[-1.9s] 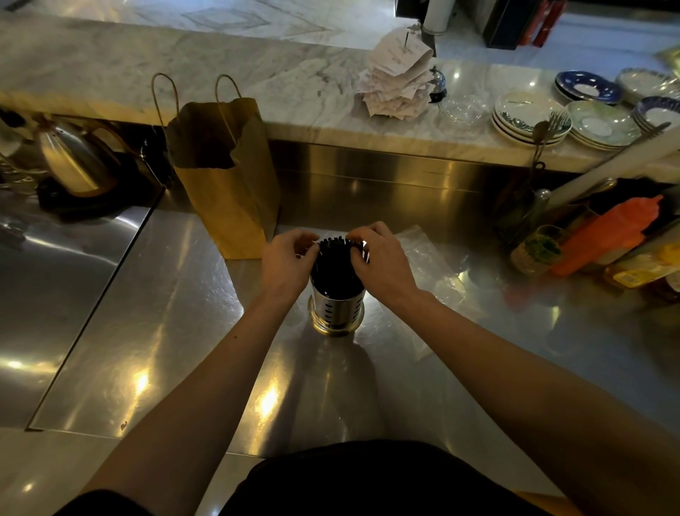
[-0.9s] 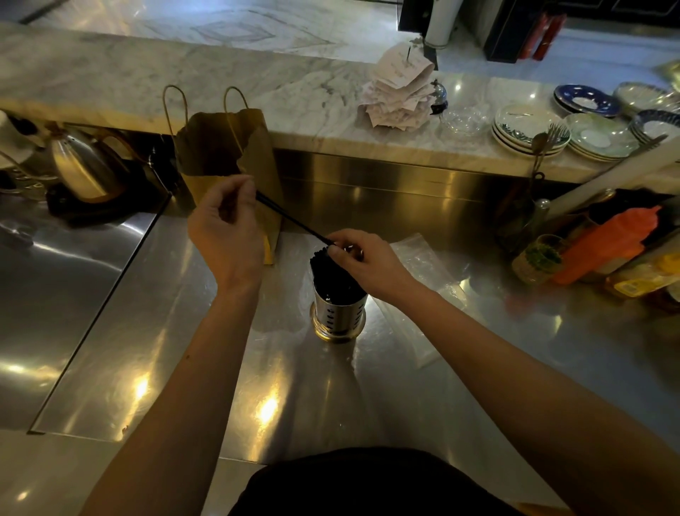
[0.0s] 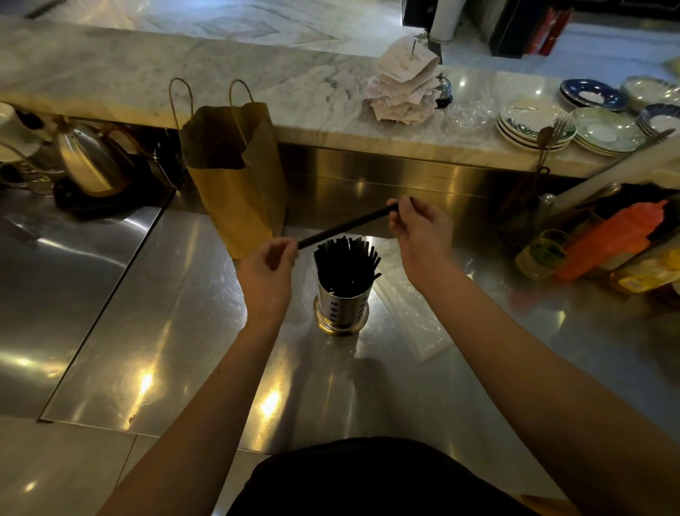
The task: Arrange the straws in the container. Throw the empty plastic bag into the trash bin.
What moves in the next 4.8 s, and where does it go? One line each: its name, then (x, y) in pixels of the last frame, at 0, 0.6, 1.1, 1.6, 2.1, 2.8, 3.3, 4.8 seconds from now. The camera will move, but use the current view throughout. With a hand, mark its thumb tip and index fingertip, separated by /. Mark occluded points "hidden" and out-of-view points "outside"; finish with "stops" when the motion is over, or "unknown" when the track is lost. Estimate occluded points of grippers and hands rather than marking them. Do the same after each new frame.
black straw: (346, 227) (344, 244) hidden hidden hidden hidden hidden hidden
clear plastic bag: (409, 298) (409, 298) (409, 298) (409, 298) (409, 298) (409, 298) (409, 298) (416, 233)
left hand: (293, 242)/(293, 238) (342, 263)/(339, 250) (341, 264)/(329, 247) (335, 279)/(312, 253) (325, 261)/(320, 248) (428, 281)/(422, 277) (415, 295)/(379, 295) (362, 255)/(377, 232)
right hand: (400, 202)/(397, 197) (344, 232)/(340, 224) (345, 257)/(342, 248) (369, 261)/(380, 238) (368, 257)/(373, 250) (440, 274)/(451, 259) (451, 280)/(464, 266) (485, 238)/(480, 217)

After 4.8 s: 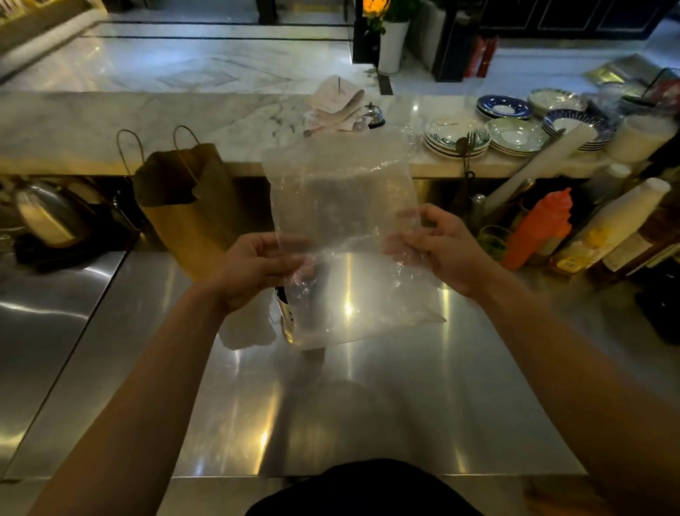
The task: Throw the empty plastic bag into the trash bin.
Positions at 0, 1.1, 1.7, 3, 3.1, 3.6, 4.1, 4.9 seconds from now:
clear plastic bag: (351, 239) (313, 292) (315, 309) (291, 279) (285, 280) (147, 271) outside hidden
left hand: (299, 263)/(311, 241) (226, 243)/(237, 244) (287, 283)/(296, 279) (259, 274)/(259, 262) (253, 271)/(251, 254) (142, 295)/(141, 271) outside unknown
right hand: (402, 234)/(397, 217) (374, 241)/(375, 242) (366, 188)/(333, 201) (340, 233)/(314, 229) (321, 243)/(308, 233) (187, 263)/(192, 229) outside unknown

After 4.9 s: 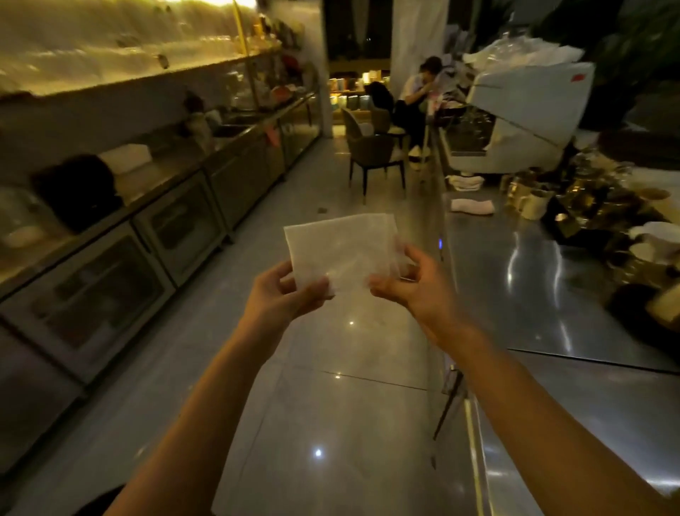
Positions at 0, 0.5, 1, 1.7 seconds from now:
clear plastic bag: (342, 253) outside outside outside
left hand: (316, 286)/(307, 262) outside outside outside
right hand: (356, 284)/(369, 248) outside outside outside

